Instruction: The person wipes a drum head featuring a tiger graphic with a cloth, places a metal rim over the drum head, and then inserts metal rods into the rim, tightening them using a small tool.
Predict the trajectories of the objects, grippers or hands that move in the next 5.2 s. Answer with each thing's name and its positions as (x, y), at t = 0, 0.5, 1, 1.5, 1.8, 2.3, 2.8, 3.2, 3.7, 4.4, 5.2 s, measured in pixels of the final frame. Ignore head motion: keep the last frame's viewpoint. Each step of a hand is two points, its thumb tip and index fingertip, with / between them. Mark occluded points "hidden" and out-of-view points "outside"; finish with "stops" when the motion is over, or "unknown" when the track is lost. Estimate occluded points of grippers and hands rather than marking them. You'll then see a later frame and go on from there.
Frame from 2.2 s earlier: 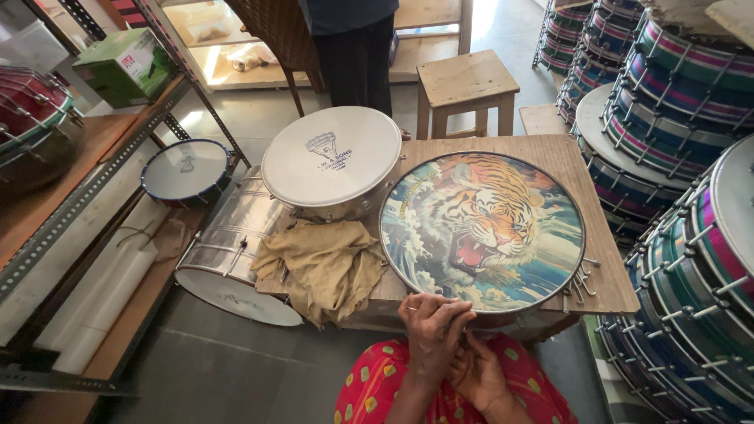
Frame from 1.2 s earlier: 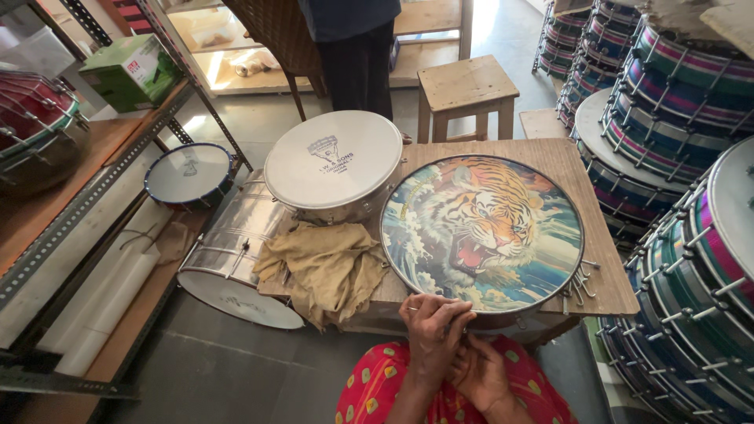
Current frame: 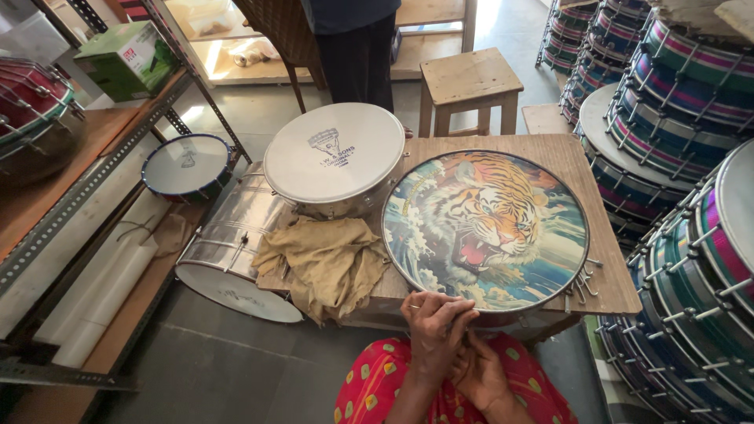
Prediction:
left hand: (475, 314)/(470, 302) (474, 316)/(469, 303) (471, 315)/(466, 301) (472, 317)/(468, 301) (473, 318)/(469, 301) (474, 318)/(470, 302) (474, 318)/(469, 302) (473, 319)/(468, 303) (480, 312)/(477, 297) (461, 323)/(453, 313) (472, 316)/(464, 307)

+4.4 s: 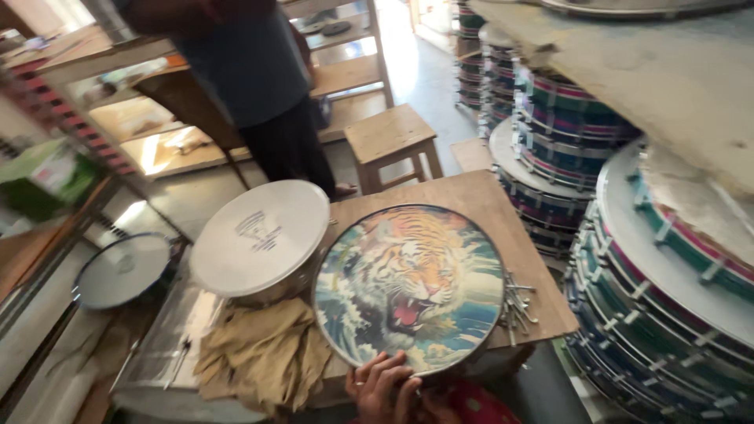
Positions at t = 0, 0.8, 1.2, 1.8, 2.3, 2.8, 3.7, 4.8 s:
left hand: (416, 378)/(407, 369) (425, 369)/(415, 361) stops
right hand: (441, 385)/(426, 373) (444, 385)/(419, 371) (435, 386)/(418, 374) (436, 376)/(420, 366) (440, 377)/(425, 367) (438, 384)/(427, 387) stops

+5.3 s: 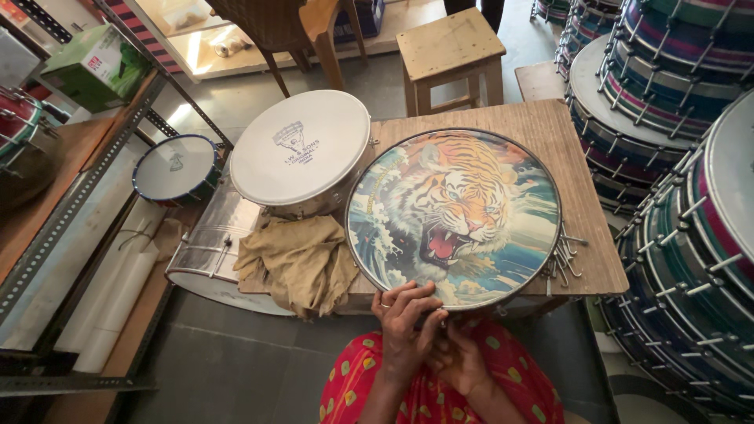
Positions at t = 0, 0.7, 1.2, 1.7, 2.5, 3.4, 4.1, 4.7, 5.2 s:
right hand: (453, 324)/(446, 332) (453, 323)/(446, 332) (452, 323)/(447, 335) (452, 326)/(448, 336) (458, 327)/(447, 329) (464, 324)/(453, 324) (469, 320)/(462, 325) (470, 317)/(459, 318) (472, 320)/(463, 325)

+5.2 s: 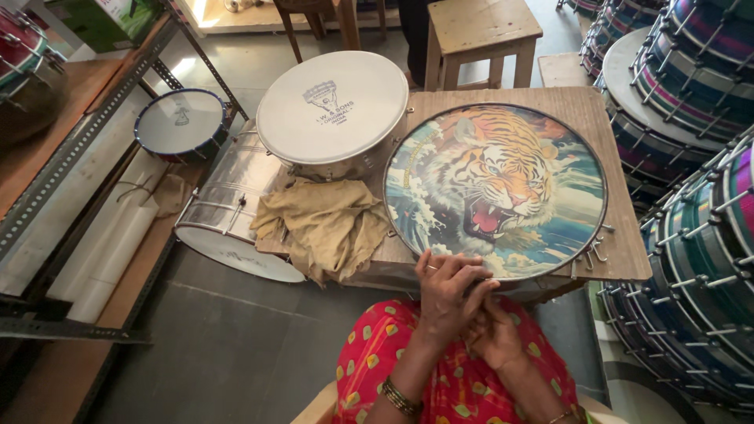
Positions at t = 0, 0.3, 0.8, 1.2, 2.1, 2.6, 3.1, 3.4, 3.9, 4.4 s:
drum with tiger graphic head: (495, 191) (495, 191) (495, 191) (495, 191) (495, 191) (495, 191) (498, 199) (489, 194) (487, 203) (484, 201)
hooked metal tension rod: hidden hidden hidden (483, 285) (484, 286) (415, 133) stops
left hand: (494, 283)/(486, 274) (495, 286)/(487, 278) (491, 282)/(483, 271) (478, 293)/(452, 260) (485, 287)/(475, 269) (412, 287)/(424, 282) (420, 286)/(448, 278) (392, 283)/(424, 272) (357, 241)/(357, 225) (507, 297)/(505, 271)
right hand: (491, 295)/(481, 300) (491, 298)/(486, 309) (486, 292)/(478, 299) (497, 294)/(480, 301) (494, 298)/(484, 297) (678, 232)/(666, 230) (599, 166)/(593, 148) (589, 187)/(593, 162) (553, 283)/(586, 264) (586, 247)/(580, 223)

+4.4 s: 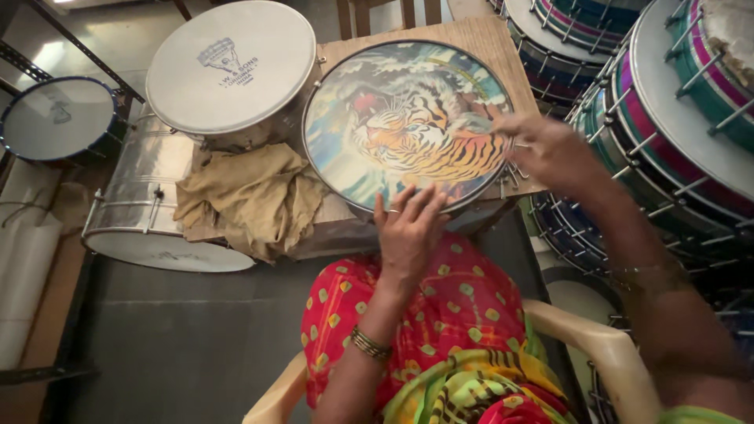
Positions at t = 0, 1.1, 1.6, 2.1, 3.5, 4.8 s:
hooked metal tension rod: hidden hidden (518, 139) (516, 143) (500, 210) (496, 210)
left hand: (447, 216)/(441, 192) (444, 211)/(445, 196) (461, 205)/(462, 183) (455, 205)/(457, 183) (440, 208)/(444, 189) (443, 209)/(448, 190)
right hand: (508, 152)/(500, 132) (480, 193)/(472, 184) (541, 141)/(540, 132) (530, 148)/(521, 142) (513, 212)/(513, 220) (516, 226)/(505, 222)

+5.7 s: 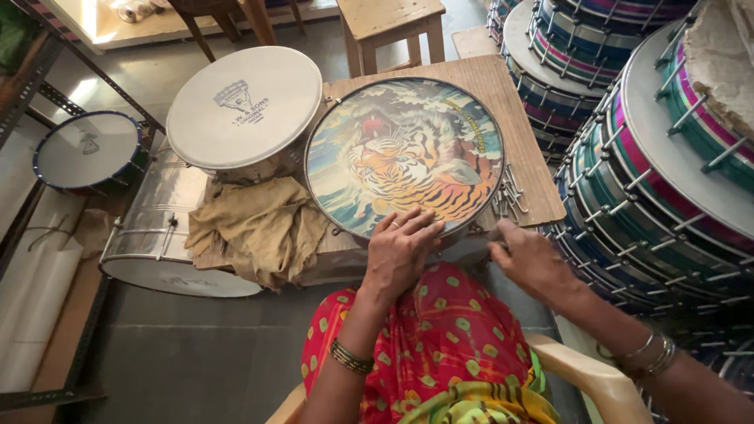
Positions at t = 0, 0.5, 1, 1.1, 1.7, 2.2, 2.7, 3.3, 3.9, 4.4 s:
hooked metal tension rod: (495, 236) (487, 208) (423, 177) (421, 176) (416, 178) (418, 176) (411, 172) (418, 173) (405, 159) (417, 160)
left hand: (436, 241)/(441, 224) (435, 225)/(434, 207) (417, 182)/(423, 168) (416, 181)/(422, 167) (412, 167)/(408, 173) (419, 166)/(413, 172) (421, 171)/(416, 171) (419, 172)/(418, 165) (417, 171)/(414, 172) (425, 178)/(425, 176)
right hand: (493, 247)/(499, 239) (495, 217)/(493, 203) (438, 188)/(435, 172) (434, 190)/(432, 175) (425, 191)/(429, 181) (422, 188)/(432, 180) (419, 188)/(430, 181) (419, 185)/(428, 180) (434, 163)/(428, 164) (423, 167)/(419, 165)

